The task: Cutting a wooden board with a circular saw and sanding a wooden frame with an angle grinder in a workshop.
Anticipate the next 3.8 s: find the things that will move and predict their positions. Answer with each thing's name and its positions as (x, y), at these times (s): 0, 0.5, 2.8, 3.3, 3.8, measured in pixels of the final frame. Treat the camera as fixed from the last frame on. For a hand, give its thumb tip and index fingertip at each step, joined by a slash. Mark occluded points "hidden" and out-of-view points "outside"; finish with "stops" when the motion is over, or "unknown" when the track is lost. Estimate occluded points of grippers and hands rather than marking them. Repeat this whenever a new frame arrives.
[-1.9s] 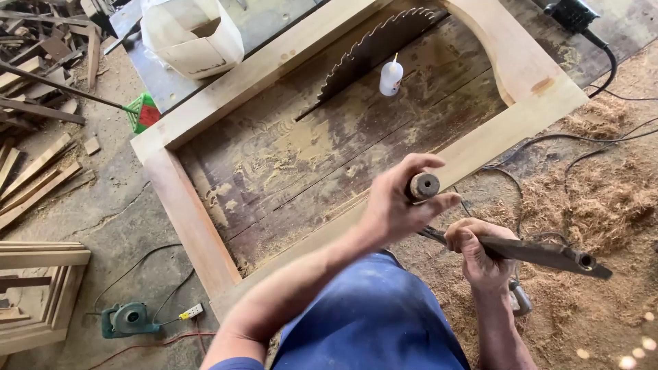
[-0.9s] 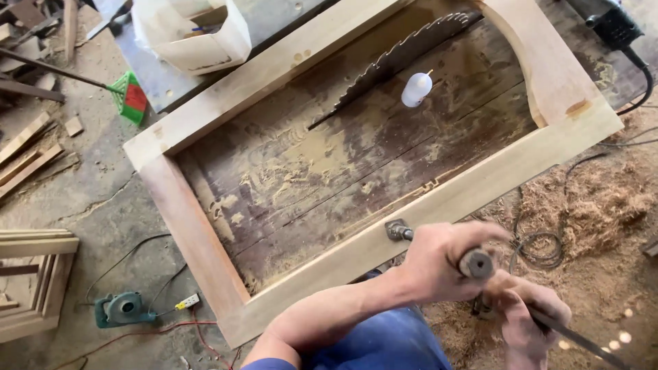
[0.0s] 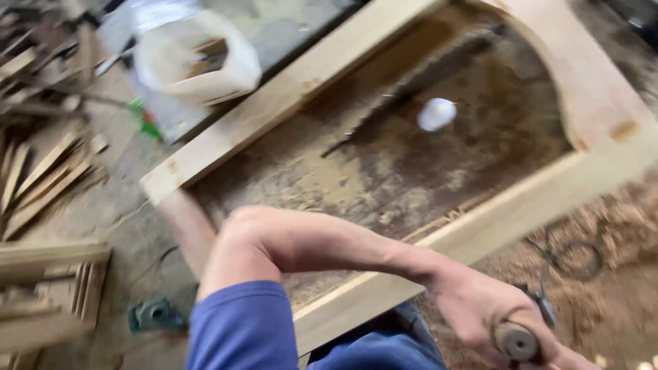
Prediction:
metal bar clamp with wooden handle: (516, 339) hidden hidden hidden (435, 318)
silver handheld circular saw: (541, 306) hidden (523, 301) outside outside
left hand: (503, 362)/(527, 360) (529, 351)/(575, 322) (513, 298)/(517, 296) outside outside

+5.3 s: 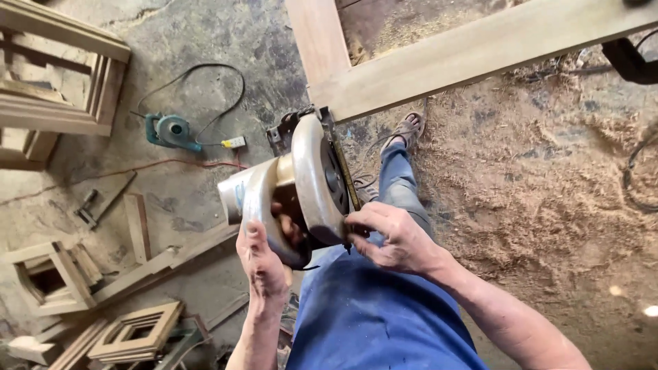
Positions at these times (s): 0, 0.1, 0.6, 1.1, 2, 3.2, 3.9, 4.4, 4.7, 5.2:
silver handheld circular saw: (293, 187) (294, 183) (294, 187) (298, 185) (299, 183) (303, 180) (302, 180) (304, 178) (303, 180) (305, 175)
left hand: (247, 214)/(278, 204) (248, 216)/(279, 206) (249, 221)/(284, 209) (257, 217)/(280, 209) (262, 220)/(279, 209) (257, 219)/(274, 211) (261, 220)/(275, 214) (268, 219)/(278, 214) (273, 216)/(281, 212) (280, 215)/(282, 211)
right hand: (347, 233)/(340, 222) (344, 238)/(337, 226) (351, 239)/(351, 237) (357, 239)/(351, 234) (315, 111)/(319, 104) (325, 109)/(333, 98) (322, 109)/(332, 100) (322, 109)/(332, 103) (316, 109)/(326, 102) (317, 111)/(331, 98)

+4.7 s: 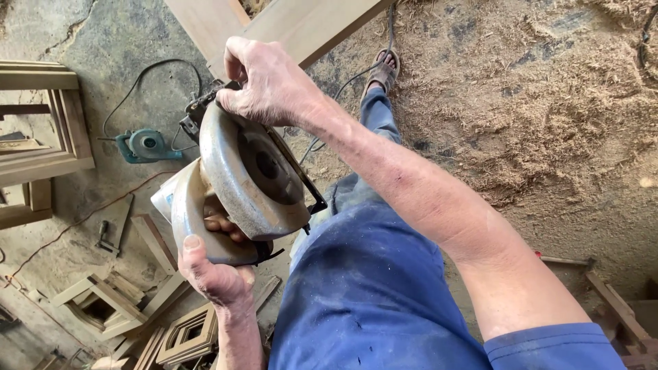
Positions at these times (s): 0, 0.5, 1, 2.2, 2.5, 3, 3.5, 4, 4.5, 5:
silver handheld circular saw: (233, 183) (235, 177) (237, 178) (232, 171) (231, 169) (233, 166) (230, 163) (227, 160) (224, 159) (221, 155)
left hand: (204, 236)/(222, 225) (215, 232)/(220, 225) (224, 233)/(220, 231) (216, 225)/(214, 210) (214, 222)/(213, 210) (213, 221)/(213, 216) (209, 216)/(210, 208) (206, 213)/(194, 205) (205, 211)/(200, 205) (201, 211)/(189, 208)
right hand: (225, 95)/(232, 83) (227, 98)/(238, 76) (230, 98)/(241, 77) (225, 92)/(242, 72) (225, 90)/(242, 71) (220, 89)/(238, 69) (219, 84)/(239, 66) (217, 79)/(239, 61) (212, 75)/(235, 57) (210, 71)/(232, 52)

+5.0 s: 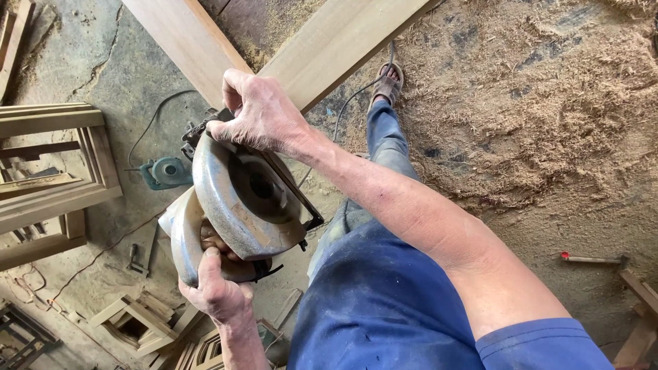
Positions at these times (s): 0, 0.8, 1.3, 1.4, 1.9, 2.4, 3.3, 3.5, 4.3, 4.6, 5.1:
silver handheld circular saw: (232, 200) (232, 198) (231, 198) (231, 198) (231, 197) (231, 194) (230, 193) (228, 192) (227, 190) (246, 206) (248, 210)
left hand: (218, 252)/(207, 249) (213, 248)/(190, 250) (213, 248)/(204, 245) (215, 249)/(214, 247) (214, 249)/(201, 241) (213, 244)/(204, 241) (210, 242)/(203, 238) (210, 241)/(205, 234) (210, 244)/(183, 251) (229, 259)/(213, 253) (231, 262)/(207, 263)
right hand: (217, 128)/(236, 110) (214, 124)/(233, 108) (212, 124)/(231, 106) (211, 124)/(231, 107) (210, 120)/(227, 105) (211, 120)/(230, 105) (210, 119)/(231, 102) (210, 118)/(230, 101) (206, 115)/(226, 100) (220, 133)/(235, 117) (224, 137)/(240, 123)

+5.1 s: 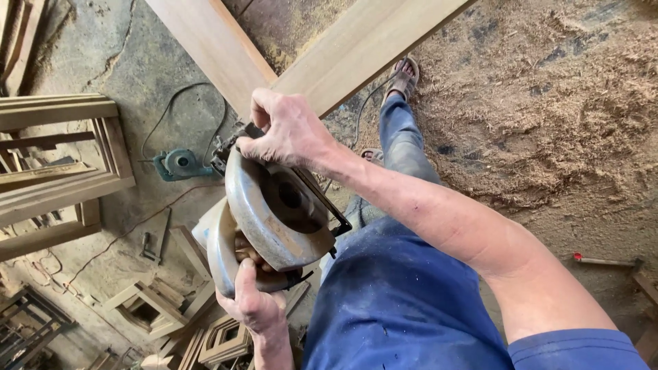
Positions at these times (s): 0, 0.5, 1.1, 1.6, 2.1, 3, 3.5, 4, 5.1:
silver handheld circular saw: (266, 213) (257, 204) (252, 200) (249, 197) (246, 195) (243, 192) (242, 191) stops
left hand: (249, 264)/(224, 263) (240, 255)/(221, 256) (236, 252)/(226, 245) (234, 249)/(224, 235) (230, 247)/(223, 237) (227, 243)/(224, 233) (225, 241)/(223, 231) (224, 239)/(221, 225) (222, 236)/(218, 224)
right hand: (244, 141)/(260, 128) (238, 132)/(255, 117) (235, 128)/(255, 112) (232, 124)/(253, 108) (229, 123)/(249, 105) (227, 120)/(247, 102) (226, 116)/(240, 101) (225, 114)/(239, 98) (222, 111)/(232, 94)

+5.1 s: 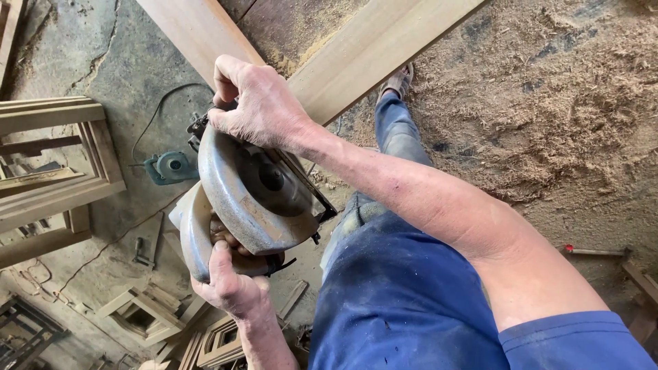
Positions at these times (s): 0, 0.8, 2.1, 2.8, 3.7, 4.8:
silver handheld circular saw: (241, 192) (239, 192) (245, 194) (236, 190) (228, 192) (252, 285)
left hand: (223, 243)/(219, 231) (221, 243)/(208, 244) (238, 246)/(219, 247) (224, 236)/(215, 229) (214, 233)/(210, 224) (247, 333)/(252, 319)
right hand: (220, 116)/(231, 99) (219, 114)/(231, 98) (225, 115)/(238, 108) (219, 107)/(231, 101) (212, 101)/(227, 94) (307, 107)/(309, 98)

